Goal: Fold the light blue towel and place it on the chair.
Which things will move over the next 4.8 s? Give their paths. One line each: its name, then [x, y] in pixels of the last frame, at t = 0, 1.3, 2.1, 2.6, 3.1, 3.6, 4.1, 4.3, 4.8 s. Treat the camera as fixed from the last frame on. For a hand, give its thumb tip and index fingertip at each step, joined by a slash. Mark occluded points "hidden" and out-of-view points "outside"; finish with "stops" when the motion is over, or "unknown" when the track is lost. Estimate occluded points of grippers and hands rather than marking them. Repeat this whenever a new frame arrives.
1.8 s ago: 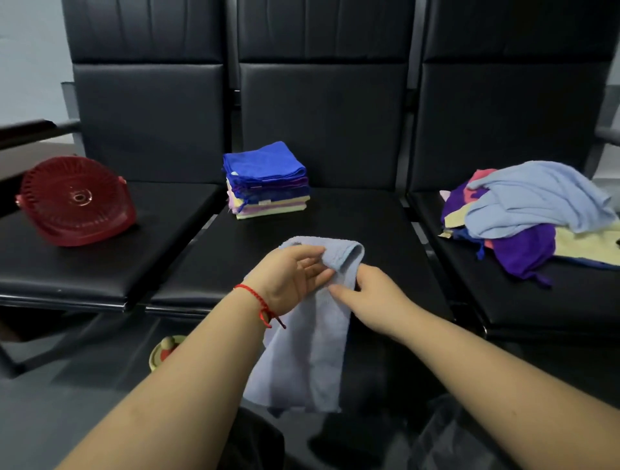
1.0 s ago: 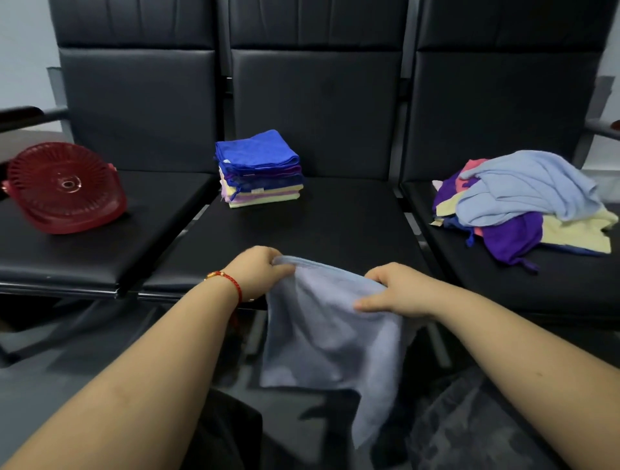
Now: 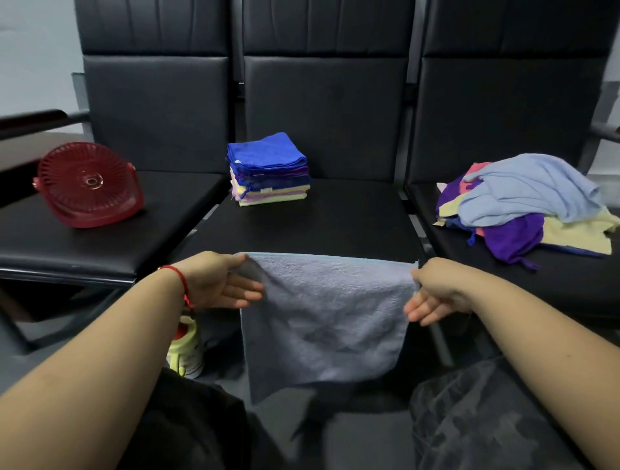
small light blue towel: [325, 318] [328, 251] [321, 260] [319, 256] [321, 258] [324, 260] [288, 263] [277, 271] [274, 270]
left hand: [246, 255]/[260, 278] [253, 237]/[258, 216] [248, 261]/[243, 232] [307, 252]/[296, 238] [250, 256]/[225, 258] [257, 262]/[244, 268] [254, 265]/[253, 269] [254, 265]/[255, 270] [247, 241]/[238, 243]
right hand: [412, 271]/[408, 295] [389, 219]/[384, 222] [388, 254]/[391, 236] [324, 254]/[327, 238] [387, 260]/[405, 260] [386, 236]/[380, 236] [288, 217]/[289, 209] [253, 246]/[260, 234] [285, 248]/[290, 230]

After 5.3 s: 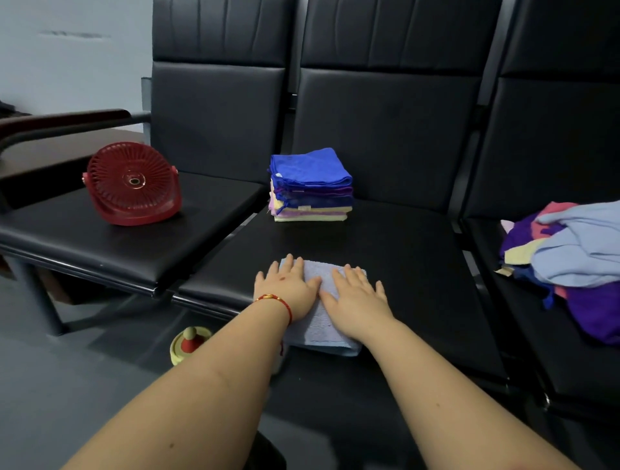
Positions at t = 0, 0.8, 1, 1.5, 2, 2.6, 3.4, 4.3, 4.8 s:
small light blue towel: [318, 308] [327, 295] [331, 294] [344, 272] [319, 181] [315, 172] [313, 167] stops
large light blue towel: [581, 242] [581, 242] [581, 242] [581, 242] [581, 242] [581, 242] [581, 242] [581, 242] [614, 253]
left hand: [315, 274]/[300, 255] [288, 286]/[282, 292] [297, 279]/[279, 265] [313, 259]/[315, 238] [296, 172]/[291, 153] [294, 170]/[288, 159] [350, 191]/[339, 173] outside/[619, 260] [595, 253]/[589, 251]
right hand: [323, 287]/[335, 265] [368, 287]/[373, 283] [374, 293]/[362, 282] [368, 271]/[362, 252] [340, 179]/[345, 154] [330, 170]/[334, 154] [369, 202]/[379, 199] outside outside/[619, 235]

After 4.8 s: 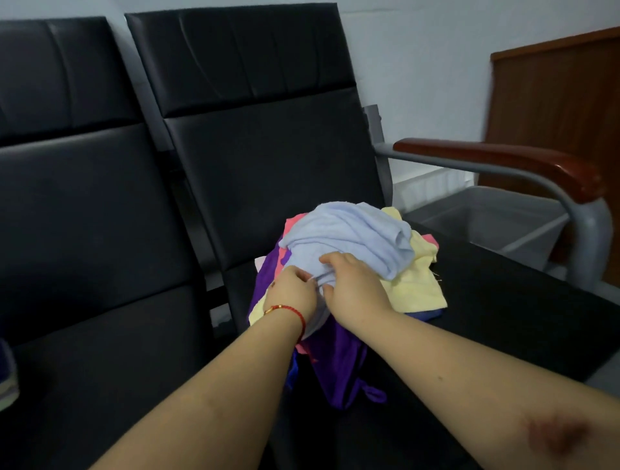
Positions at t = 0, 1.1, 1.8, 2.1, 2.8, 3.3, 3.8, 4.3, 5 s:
large light blue towel: [344, 247] [226, 408] outside outside outside outside outside outside outside
left hand: [312, 279]/[310, 277] outside unknown
right hand: [329, 280]/[319, 252] [299, 323]/[300, 358] outside unknown

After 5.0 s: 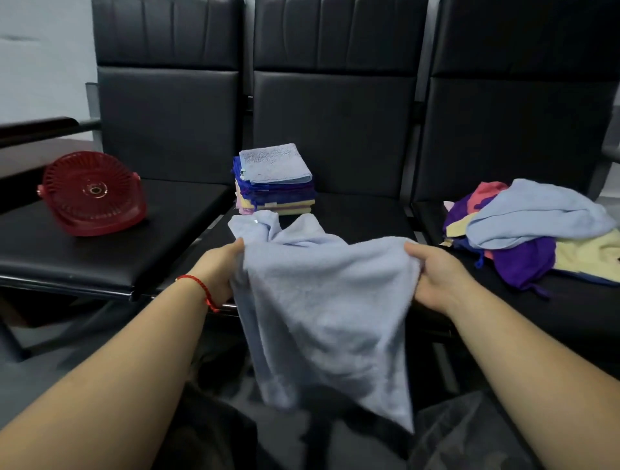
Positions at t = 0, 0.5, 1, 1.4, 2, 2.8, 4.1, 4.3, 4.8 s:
large light blue towel: [325, 305] [314, 311] [326, 311] [319, 355] [324, 328] [324, 295] [321, 275] stops
left hand: [245, 236]/[255, 254] [194, 227]/[209, 235] [205, 220]/[220, 223] [212, 240]/[219, 250] [216, 242]/[230, 258] [279, 239]/[253, 214] [224, 303]/[217, 315] [235, 325]/[225, 332] [243, 321]/[230, 318]
right hand: [400, 247]/[387, 246] [424, 246]/[413, 246] [432, 234]/[416, 239] [433, 248]/[427, 249] [447, 270]/[433, 266] [365, 236]/[382, 216] [405, 293]/[433, 271] [411, 301]/[434, 301] [426, 303]/[442, 311]

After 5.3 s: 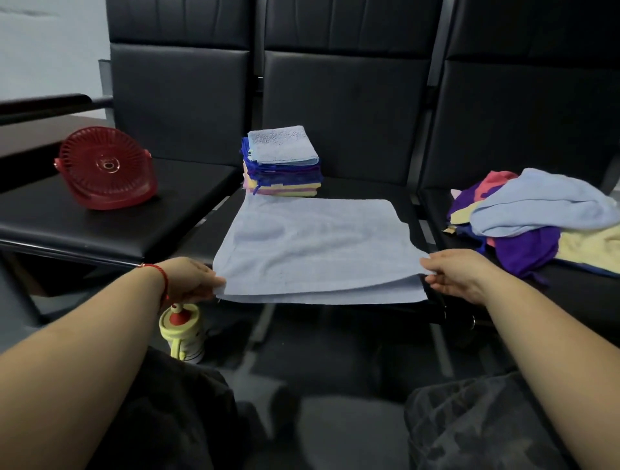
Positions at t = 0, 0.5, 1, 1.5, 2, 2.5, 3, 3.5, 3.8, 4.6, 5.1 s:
large light blue towel: [320, 250] [322, 250] [318, 251] [315, 251] [312, 243] [324, 202] [323, 283] [327, 291] [327, 263] [326, 244] [326, 247]
left hand: [227, 289]/[214, 297] [225, 278]/[218, 286] [233, 285]/[230, 286] [214, 290]/[214, 295] [206, 275]/[213, 272] [158, 152]/[163, 131] [212, 229]/[217, 211] [230, 215]/[240, 205] [243, 185]/[251, 176] [223, 206]/[233, 196] [226, 253]/[231, 255]
right hand: [418, 261]/[420, 257] [421, 271]/[420, 275] [414, 267]/[411, 285] [411, 266]/[412, 281] [414, 258]/[414, 260] [483, 163]/[462, 149] [420, 224]/[419, 218] [415, 221]/[411, 214] [400, 195]/[397, 187] [421, 218]/[421, 220] [421, 269]/[424, 274]

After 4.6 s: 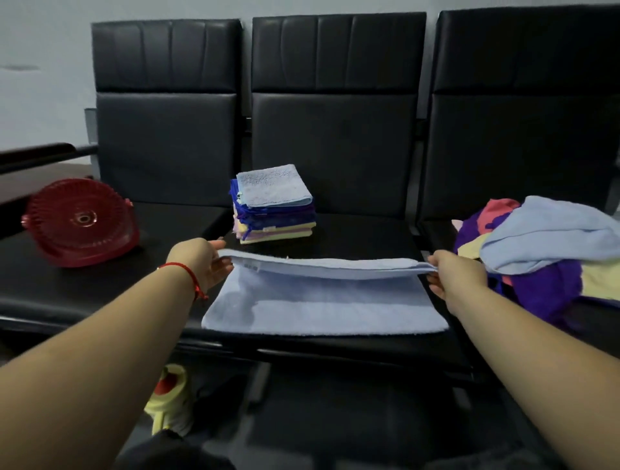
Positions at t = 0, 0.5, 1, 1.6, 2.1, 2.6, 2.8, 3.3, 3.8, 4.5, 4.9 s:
large light blue towel: [326, 296] [326, 298] [325, 295] [322, 298] [333, 307] [320, 310] [298, 309] [273, 303] [277, 310] [281, 315] [299, 309]
left hand: [210, 259]/[221, 246] [214, 313]/[220, 313] [310, 290]/[315, 280] [246, 283]/[224, 281] [239, 304]/[219, 316] [237, 308]/[226, 317] [232, 310]/[233, 315] [232, 295]/[234, 314] [233, 306]/[227, 276] [231, 326]/[245, 300] [251, 318]/[260, 289]
right hand: [429, 259]/[430, 263] [436, 318]/[439, 322] [329, 290]/[320, 279] [382, 281]/[409, 270] [416, 304]/[441, 307] [400, 255]/[393, 262] [324, 233]/[320, 239] [229, 309]/[237, 292] [314, 307]/[327, 313] [335, 309]/[311, 289] [353, 304]/[331, 280]

